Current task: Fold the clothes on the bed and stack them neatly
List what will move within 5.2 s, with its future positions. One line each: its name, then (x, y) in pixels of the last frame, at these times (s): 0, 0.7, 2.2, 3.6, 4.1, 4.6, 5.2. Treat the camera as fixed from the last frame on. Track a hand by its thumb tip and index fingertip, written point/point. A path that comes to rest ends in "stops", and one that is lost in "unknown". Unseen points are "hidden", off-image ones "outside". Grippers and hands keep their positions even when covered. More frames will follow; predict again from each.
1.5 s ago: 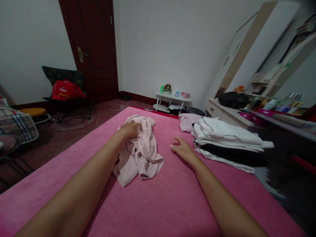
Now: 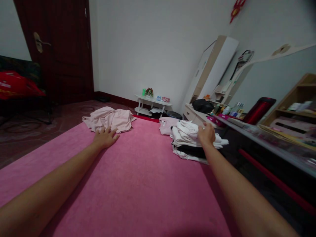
smooth white long-sleeved top: (193, 130) (119, 154) (139, 124) (124, 145) (135, 128) (128, 161) (117, 141)
left hand: (119, 135)/(117, 129) (108, 124)/(108, 123) (99, 109)/(98, 107) (119, 123)/(117, 121) (113, 85)/(99, 86) (141, 173)/(148, 147) unknown
right hand: (200, 126)/(204, 124) (140, 136)/(142, 139) (186, 122)/(186, 124) (145, 154)/(146, 143) unknown

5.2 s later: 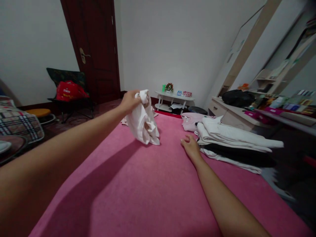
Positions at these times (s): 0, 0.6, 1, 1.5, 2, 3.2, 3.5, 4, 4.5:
smooth white long-sleeved top: (149, 135) (141, 119) (138, 118) (138, 118) (138, 118) (138, 118) (138, 118) (138, 118) hidden
white crinkle-textured garment: (237, 136) (237, 136) (237, 134) (228, 120) (137, 169) (166, 141) (154, 153) (172, 155) hidden
right hand: (182, 139)/(185, 135) (209, 125)/(208, 119) (224, 140)/(228, 139) (224, 123)/(227, 123) (172, 143)/(170, 140) (231, 117)/(236, 118) (182, 139)/(187, 124) (183, 125)/(179, 125) (197, 125)/(201, 122)

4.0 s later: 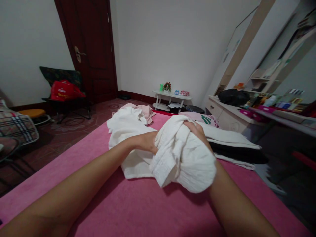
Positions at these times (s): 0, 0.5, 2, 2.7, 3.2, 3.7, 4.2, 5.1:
white crinkle-textured garment: (168, 153) hidden (124, 123) stops
white buttoned cardigan: (228, 137) (228, 137) hidden (168, 167) (167, 167) (168, 168) (166, 167) (166, 160)
right hand: (180, 124)/(176, 124) (194, 123)/(197, 121) unknown

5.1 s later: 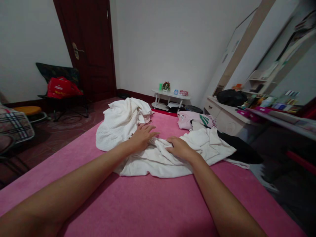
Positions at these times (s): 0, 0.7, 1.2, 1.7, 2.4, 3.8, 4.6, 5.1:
white buttoned cardigan: (163, 158) (163, 158) (163, 159) (165, 157) (153, 147) (141, 163) (144, 149) (155, 145)
left hand: (148, 142)/(157, 136) (148, 145)/(153, 146) (148, 145)/(154, 145) (148, 145)/(155, 143) (146, 111)/(146, 110) (133, 107)/(132, 103) (139, 118)/(140, 118) (154, 168)/(163, 168)
right hand: (166, 148)/(165, 143) (167, 148)/(165, 144) (166, 142)/(164, 140) (194, 212)/(182, 200) (173, 145)/(173, 129) (206, 119)/(207, 114) (175, 130)/(177, 133) (176, 136)/(182, 124)

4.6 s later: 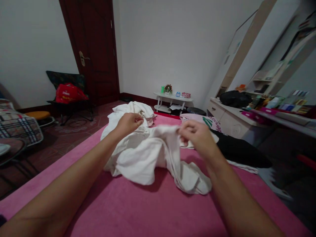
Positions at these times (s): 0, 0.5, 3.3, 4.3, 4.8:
white buttoned cardigan: (148, 153) (158, 149) (127, 131) (126, 127) (126, 127)
black and cream sweater: (237, 151) (237, 151) (237, 151) (227, 145) (189, 151)
left hand: (143, 122)/(143, 123) (158, 173)/(167, 173) (147, 135)/(146, 140) (137, 132)/(135, 123) (137, 132)/(135, 124)
right hand: (179, 135)/(180, 137) (180, 140)/(185, 128) unknown

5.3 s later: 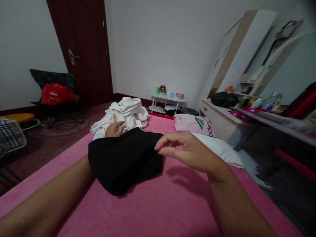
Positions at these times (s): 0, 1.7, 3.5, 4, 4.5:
black and cream sweater: (127, 159) (155, 135) (139, 153) (167, 131) (151, 152)
left hand: (123, 126)/(124, 122) (95, 104)/(94, 98) unknown
right hand: (160, 153)/(157, 154) (224, 124)/(232, 124) (157, 163)/(153, 134) (218, 113)/(217, 116) (190, 118)/(190, 114)

